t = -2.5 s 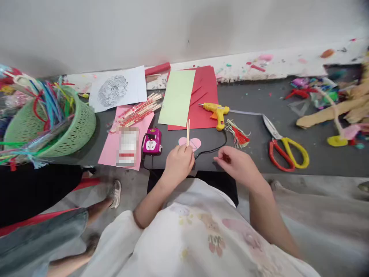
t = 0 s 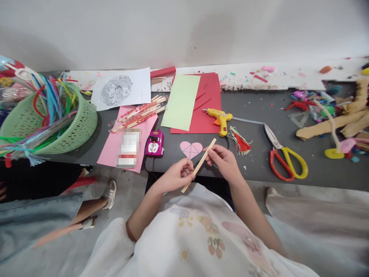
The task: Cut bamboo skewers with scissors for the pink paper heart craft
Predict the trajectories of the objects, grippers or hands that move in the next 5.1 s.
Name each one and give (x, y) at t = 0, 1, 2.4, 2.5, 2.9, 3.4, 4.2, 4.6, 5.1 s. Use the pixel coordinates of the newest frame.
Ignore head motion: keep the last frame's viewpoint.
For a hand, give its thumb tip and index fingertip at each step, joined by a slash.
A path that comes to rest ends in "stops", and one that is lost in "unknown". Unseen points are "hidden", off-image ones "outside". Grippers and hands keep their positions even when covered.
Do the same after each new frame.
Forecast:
scissors with red and yellow handles: (281, 152) (281, 152) (281, 152) (281, 152) (281, 152) (282, 148) (281, 150) (256, 156) (226, 158)
bamboo skewer: (199, 165) (208, 160) (201, 155) (200, 153) (196, 154) (209, 157) (211, 157) (202, 149) (188, 146)
bamboo skewer: (198, 165) (187, 146) (189, 143) stops
left hand: (196, 176)/(192, 172) (180, 155)/(182, 152) (200, 157)/(200, 161) (199, 156)/(198, 160) (195, 157)/(195, 161) (208, 160)/(207, 163) (211, 159)/(210, 162) (202, 151)/(203, 152) (189, 149)/(191, 149)
right hand: (208, 150)/(204, 152) (217, 148)/(216, 152) (213, 150)/(212, 153) (218, 147)/(217, 151) (224, 152)/(221, 152) (279, 161)/(280, 157) (281, 166)/(285, 159) (253, 166)/(265, 161) (221, 169)/(220, 152)

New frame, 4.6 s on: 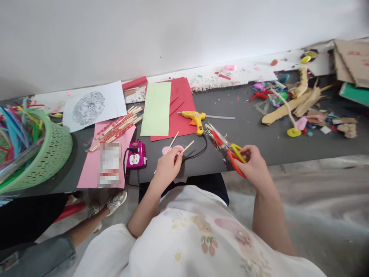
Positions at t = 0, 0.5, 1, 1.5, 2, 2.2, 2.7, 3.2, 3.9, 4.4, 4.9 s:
scissors with red and yellow handles: (229, 149) (198, 158) (181, 166) (176, 168) (179, 167) (180, 167) (178, 168) (176, 172) (177, 170) stops
bamboo skewer: (182, 152) (167, 152) (156, 159) (151, 177) (155, 174) (155, 173) (156, 171) (153, 166) (154, 165) (155, 164) (157, 164)
left hand: (182, 154)/(183, 154) (167, 155)/(171, 154) (157, 158)/(162, 159) (153, 157)/(157, 159) (156, 153)/(161, 154) (157, 153)/(162, 154) (159, 156)/(163, 159) (157, 160)/(163, 158) (159, 164)/(163, 163) (161, 165)/(165, 162) (161, 164)/(165, 159)
right hand: (230, 158)/(240, 151) (200, 168)/(198, 152) (188, 178)/(185, 162) (187, 181)/(182, 164) (187, 172)/(183, 164) (188, 172)/(184, 163) (185, 173)/(183, 164) (180, 185)/(181, 164) (183, 189)/(184, 161) (183, 188)/(184, 162) (183, 186)/(183, 164)

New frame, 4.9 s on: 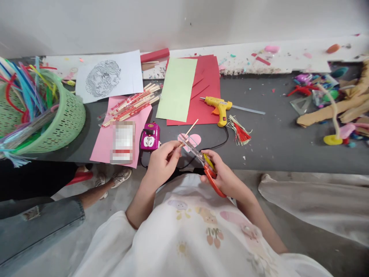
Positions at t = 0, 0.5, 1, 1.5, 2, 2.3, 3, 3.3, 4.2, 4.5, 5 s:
left hand: (180, 150)/(184, 146) (180, 150)/(184, 145) (180, 151)/(185, 146) (181, 150)/(185, 145) (185, 145)/(188, 150) (187, 148)/(188, 155) (187, 149)/(188, 156) (188, 147)/(189, 151) (190, 147)/(190, 151) stops
right hand: (199, 177)/(200, 154) (200, 177)/(201, 154) (200, 177)/(201, 155) (200, 176)/(199, 156) (200, 173)/(205, 155) (201, 178)/(207, 154) (201, 178)/(205, 155) (201, 178)/(201, 158) (201, 176)/(198, 160) (202, 173)/(198, 161) (204, 169)/(199, 163)

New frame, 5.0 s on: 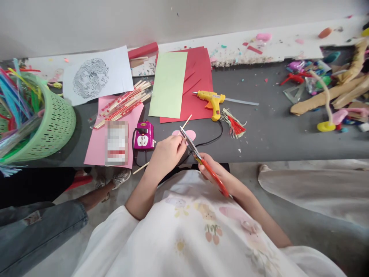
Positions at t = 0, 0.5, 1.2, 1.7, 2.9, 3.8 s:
left hand: (184, 142)/(182, 149) (186, 139)/(184, 146) (186, 140)/(186, 144) (182, 143)/(183, 149) (184, 150)/(185, 154) (188, 141)/(187, 147)
right hand: (198, 165)/(194, 159) (199, 162)/(195, 161) (202, 161)/(197, 161) (198, 171)/(202, 148) (195, 179)/(200, 149) (197, 162)/(198, 155)

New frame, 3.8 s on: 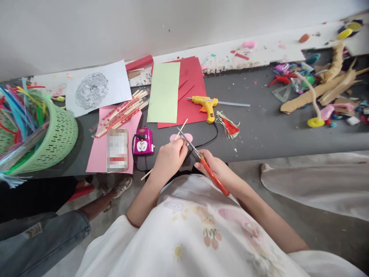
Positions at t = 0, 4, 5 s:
scissors with red and yellow handles: (202, 159) hidden (202, 150)
bamboo skewer: (170, 155) (162, 149) (162, 152)
left hand: (185, 144)/(184, 150) (180, 141)/(179, 143) (181, 140)/(180, 144)

